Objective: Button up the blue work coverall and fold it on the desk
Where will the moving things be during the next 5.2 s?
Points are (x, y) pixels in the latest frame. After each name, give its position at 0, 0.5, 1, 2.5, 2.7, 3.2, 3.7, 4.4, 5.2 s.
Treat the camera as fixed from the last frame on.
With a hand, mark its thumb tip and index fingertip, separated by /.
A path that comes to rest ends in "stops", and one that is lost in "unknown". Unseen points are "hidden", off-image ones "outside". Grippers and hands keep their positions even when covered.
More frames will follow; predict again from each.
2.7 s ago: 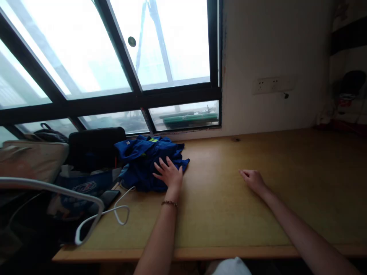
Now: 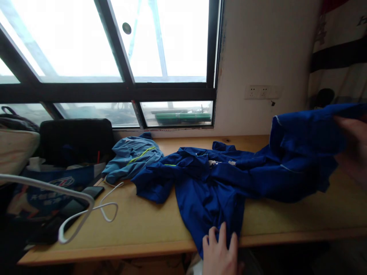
dark blue work coverall with reflective stripes: (235, 177) (219, 204) (205, 227) (223, 196) stops

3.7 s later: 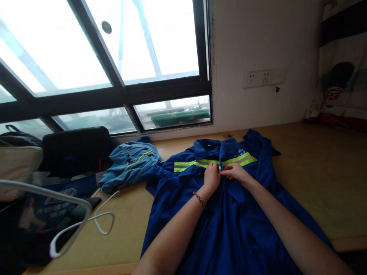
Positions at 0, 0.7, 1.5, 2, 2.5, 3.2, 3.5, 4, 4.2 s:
left hand: (219, 171)/(219, 170) (218, 170)/(218, 170) (218, 164)/(215, 162) (218, 166)/(216, 167) (214, 167)/(212, 165) (216, 169)/(214, 164) (216, 171)/(214, 165) (215, 168)/(214, 163) (213, 167)/(213, 162)
right hand: (220, 173)/(223, 172) (223, 180)/(227, 181) (219, 163)/(216, 162) (220, 166)/(219, 166) (217, 168)/(217, 167) (219, 164)/(220, 166) (219, 163)/(220, 167) (214, 179)/(223, 183) (220, 185)/(220, 184)

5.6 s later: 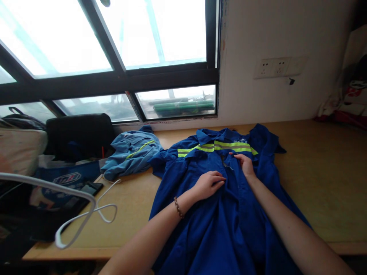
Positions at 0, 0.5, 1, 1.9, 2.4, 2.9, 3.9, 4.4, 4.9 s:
dark blue work coverall with reflective stripes: (224, 192) (223, 193) (221, 193) (219, 194) (220, 194) (220, 193) (220, 193) (219, 178) (220, 182)
left hand: (224, 183)/(228, 181) (223, 181)/(224, 175) (220, 177)/(217, 175) (215, 171)/(213, 169) (215, 174)/(215, 172) (214, 170)/(212, 172) (213, 174)/(217, 167) (212, 159)/(213, 149) (210, 164)/(211, 158)

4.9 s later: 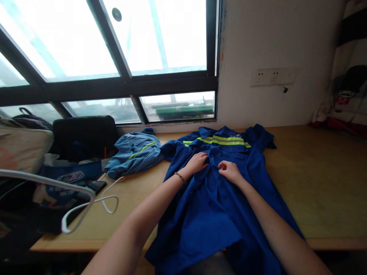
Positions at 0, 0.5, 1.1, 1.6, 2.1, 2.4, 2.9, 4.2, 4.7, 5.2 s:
left hand: (208, 165)/(209, 159) (214, 183)/(215, 180) (215, 181)/(211, 180) (210, 174)/(206, 173) (210, 173)/(207, 171) (208, 171)/(207, 171) (209, 173)/(210, 171) (209, 173)/(206, 174) stops
right hand: (221, 171)/(219, 168) (220, 175)/(222, 175) (215, 179)/(223, 179) (212, 174)/(213, 178) (215, 174)/(214, 174) (216, 170)/(214, 171) (213, 172)/(211, 172) (209, 176)/(213, 181) stops

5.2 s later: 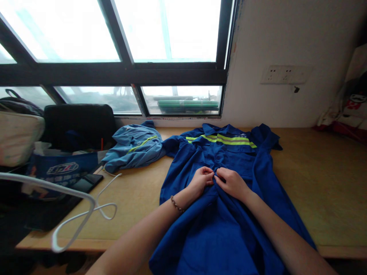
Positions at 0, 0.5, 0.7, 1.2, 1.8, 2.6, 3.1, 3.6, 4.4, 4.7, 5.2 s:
dark blue work coverall with reflective stripes: (219, 183) (219, 182) (220, 182) (220, 174) (223, 170) (221, 173) (221, 172) (220, 172) (221, 174) (220, 174) (220, 158)
left hand: (217, 174)/(212, 173) (219, 175)/(214, 171) (217, 176)/(217, 173) (212, 166)/(214, 165) (213, 165)/(211, 162) (206, 181)/(207, 177) (196, 173)/(198, 174) (201, 181)/(199, 181) (212, 197)/(218, 189) (213, 192)/(215, 184) (202, 162)/(203, 158)
right hand: (217, 177)/(219, 181) (219, 172)/(222, 180) (220, 172)/(224, 178) (216, 160)/(219, 166) (215, 188)/(220, 191) (225, 177)/(224, 170) (233, 166)/(230, 167) (223, 196)/(217, 182) (224, 173)/(222, 173) (220, 181)/(218, 174) (221, 158)/(222, 160)

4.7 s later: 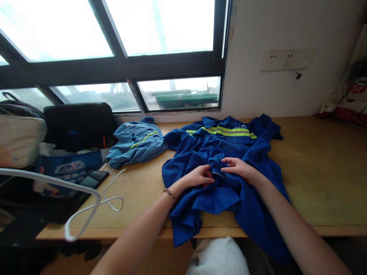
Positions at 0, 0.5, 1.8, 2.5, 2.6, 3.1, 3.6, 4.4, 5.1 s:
dark blue work coverall with reflective stripes: (221, 164) (221, 150) (229, 179) (228, 187) (229, 188) (225, 183) (224, 157) stops
left hand: (215, 182)/(216, 174) (203, 154)/(204, 150) (199, 212)/(204, 207) (205, 217)/(189, 212) (207, 218)/(192, 217) (208, 186)/(209, 176) (203, 156)/(204, 149) (215, 175)/(214, 174) (221, 167)/(218, 167)
right hand: (221, 171)/(219, 165) (221, 150)/(222, 151) (285, 216)/(257, 193) (288, 268)/(274, 251) (266, 238)/(260, 235) (226, 209)/(221, 190) (217, 168)/(220, 159) (221, 176)/(226, 172) (226, 164)/(225, 167)

